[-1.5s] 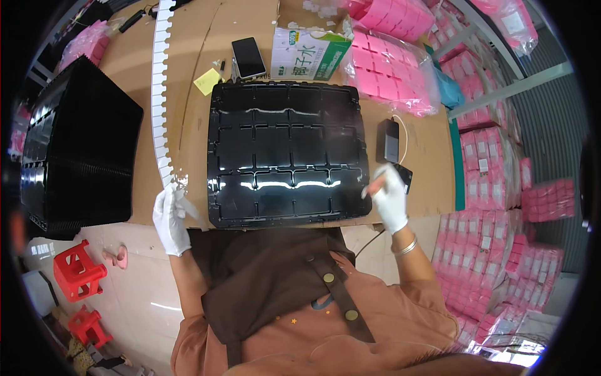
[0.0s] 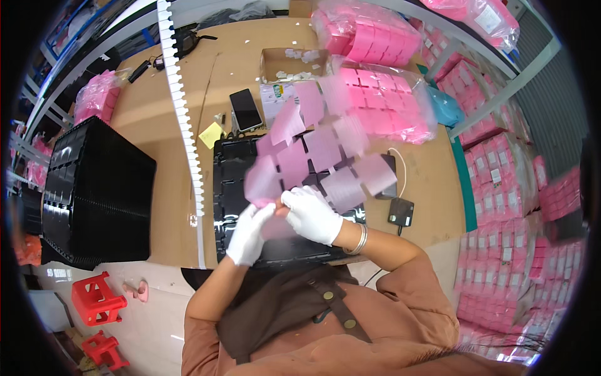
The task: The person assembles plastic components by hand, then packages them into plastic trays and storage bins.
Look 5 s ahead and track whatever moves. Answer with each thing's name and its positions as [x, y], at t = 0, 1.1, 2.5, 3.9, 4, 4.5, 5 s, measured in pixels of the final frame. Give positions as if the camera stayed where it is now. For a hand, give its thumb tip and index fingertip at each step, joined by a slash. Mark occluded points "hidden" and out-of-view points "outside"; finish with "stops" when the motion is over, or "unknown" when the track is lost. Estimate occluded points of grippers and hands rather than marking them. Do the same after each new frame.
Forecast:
pink slotted foam sheet: [317, 150] [286, 189] [286, 195] [286, 195] [284, 194] [285, 188] hidden
left hand: [264, 209]/[270, 204] [236, 236]/[219, 218] [251, 169]/[238, 148] [228, 257]/[223, 242] [233, 253]/[213, 228] [230, 235]/[213, 225] unknown
right hand: [288, 208]/[289, 203] [343, 208]/[353, 198] [313, 168]/[331, 142] [368, 236]/[369, 225] [357, 239]/[368, 220] [359, 227]/[377, 215] [328, 215]/[327, 201]

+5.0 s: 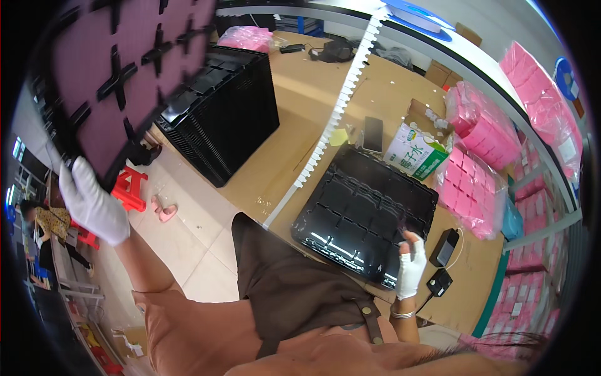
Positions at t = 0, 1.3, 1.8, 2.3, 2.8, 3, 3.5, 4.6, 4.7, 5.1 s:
long white strip of adhesive tabs: [336, 115] [325, 129] [324, 129] [305, 119] [300, 123] [304, 125] [294, 142] [290, 150] [292, 152] [297, 149]
left hand: [89, 160]/[71, 154] [317, 168]/[317, 173] [316, 165]/[320, 165] [303, 161]/[308, 162] [304, 167]/[310, 170] [310, 171]/[314, 173] [299, 174]/[305, 173] [297, 179]/[304, 181] [298, 180]/[305, 181] [304, 184]/[311, 186]
right hand: [402, 244]/[407, 235] [347, 210]/[347, 209] [322, 192]/[322, 192] [360, 158]/[360, 160] [355, 170]/[357, 172] [326, 186]/[328, 189] [327, 204]/[329, 204] [320, 234]/[322, 233] [319, 234]/[321, 233] [336, 209]/[339, 212]

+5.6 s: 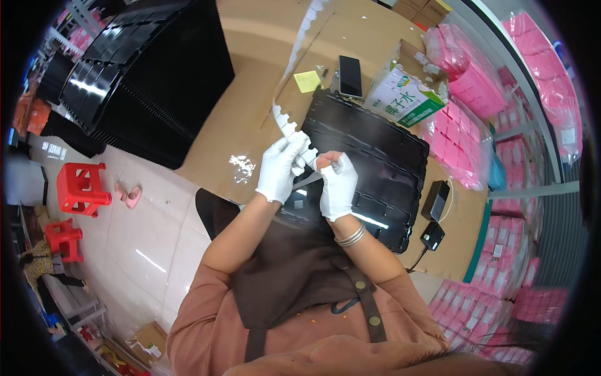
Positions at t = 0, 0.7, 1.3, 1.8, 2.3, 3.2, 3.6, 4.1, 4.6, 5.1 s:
pink slotted foam sheet: hidden hidden hidden hidden hidden hidden [453, 133] [457, 132] [372, 166] [362, 167]
long white strip of adhesive tabs: [279, 94] [288, 92] [307, 107] [303, 110] [280, 90] [249, 47] [259, 41] [317, 61] stops
left hand: [300, 140]/[304, 135] [302, 140]/[301, 141] [320, 150]/[322, 157] [313, 151]/[318, 154] [279, 135]/[283, 132] [216, 122]/[218, 132] [210, 118]/[207, 119] [369, 177]/[372, 173] [319, 148]/[322, 155] [298, 182]/[287, 157]
right hand: [319, 159]/[323, 157] [415, 150]/[417, 151] [370, 166]/[369, 168] [337, 166]/[337, 167] [395, 234]/[397, 233] [436, 80]/[435, 75] [433, 141]/[434, 142] [444, 153]/[441, 151] [414, 195]/[417, 193] [401, 215]/[398, 225]

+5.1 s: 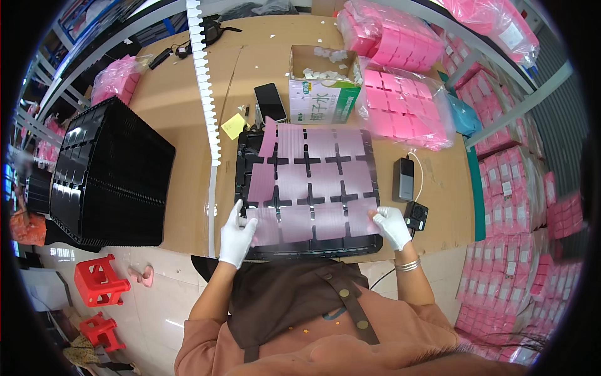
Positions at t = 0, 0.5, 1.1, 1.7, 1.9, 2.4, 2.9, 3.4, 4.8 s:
black plastic tray: [308, 190] [308, 190] [308, 190] [308, 190] [308, 190] [308, 190] [308, 191] [37, 166] hidden
pink slotted foam sheet: [310, 184] [308, 190] [307, 189] [307, 189] [307, 189] [307, 189] [308, 189] [37, 166] hidden
left hand: [255, 222]/[239, 203] [253, 225]/[237, 207] [287, 176]/[274, 150] [277, 160]/[262, 139] [271, 204]/[264, 177] [259, 253]/[266, 241] [233, 218]/[230, 215] [55, 298]/[44, 300] [230, 140]/[232, 142]
right hand: [370, 211]/[371, 222] [367, 221]/[367, 228] [331, 176]/[345, 148] [334, 162]/[354, 137] [352, 184]/[361, 157] [363, 252]/[362, 234] [382, 214]/[387, 214] [346, 215]/[348, 201] [285, 191]/[284, 190]

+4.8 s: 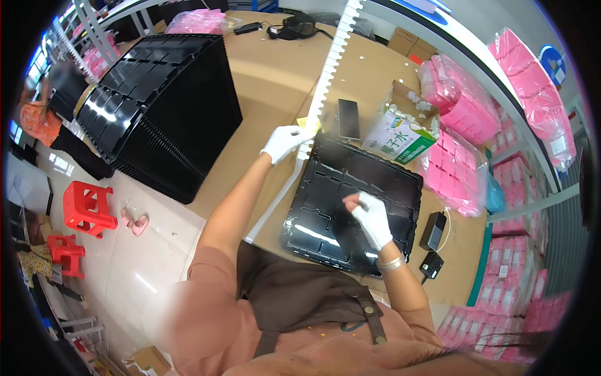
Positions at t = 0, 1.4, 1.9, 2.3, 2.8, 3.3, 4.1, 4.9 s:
long white strip of adhesive tabs: [316, 108] [266, 117] [269, 127] [266, 128] [272, 125] [299, 127] [262, 140] [306, 123]
left hand: [310, 136]/[309, 139] [280, 155]/[284, 158] [280, 162]/[285, 166] [277, 165]/[282, 165] [293, 165]/[297, 166] [308, 153]/[311, 154] [278, 141]/[285, 146] [312, 161]/[317, 162]
right hand: [349, 203]/[346, 203] [340, 156]/[341, 157] [331, 150]/[332, 151] [333, 148]/[334, 149] [322, 171]/[323, 173] [321, 173]/[321, 172] [305, 232]/[306, 231] [328, 169]/[328, 169]

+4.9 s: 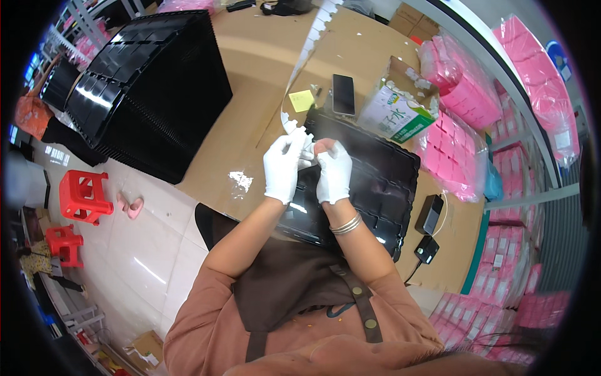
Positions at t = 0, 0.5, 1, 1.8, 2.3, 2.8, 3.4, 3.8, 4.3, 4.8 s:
long white strip of adhesive tabs: [286, 94] [269, 91] [280, 92] [294, 96] [296, 99] [295, 102] [299, 105] [287, 95] [300, 98] [269, 106]
left hand: [300, 136]/[305, 138] [273, 126]/[277, 121] [281, 134]/[285, 131] [296, 145]/[299, 148] [305, 146]/[308, 147] [296, 147]/[301, 148] [308, 148]/[312, 149] [295, 145]/[299, 146] [312, 146]/[316, 148] [272, 121]/[279, 118]
right hand: [317, 144]/[317, 145] [409, 162]/[409, 163] [409, 167]/[410, 168] [406, 164]/[405, 164] [411, 165]/[415, 168] [407, 162]/[408, 163] [406, 162]/[407, 166] [431, 101]/[431, 95] [322, 153]/[323, 153] [388, 228]/[390, 225]

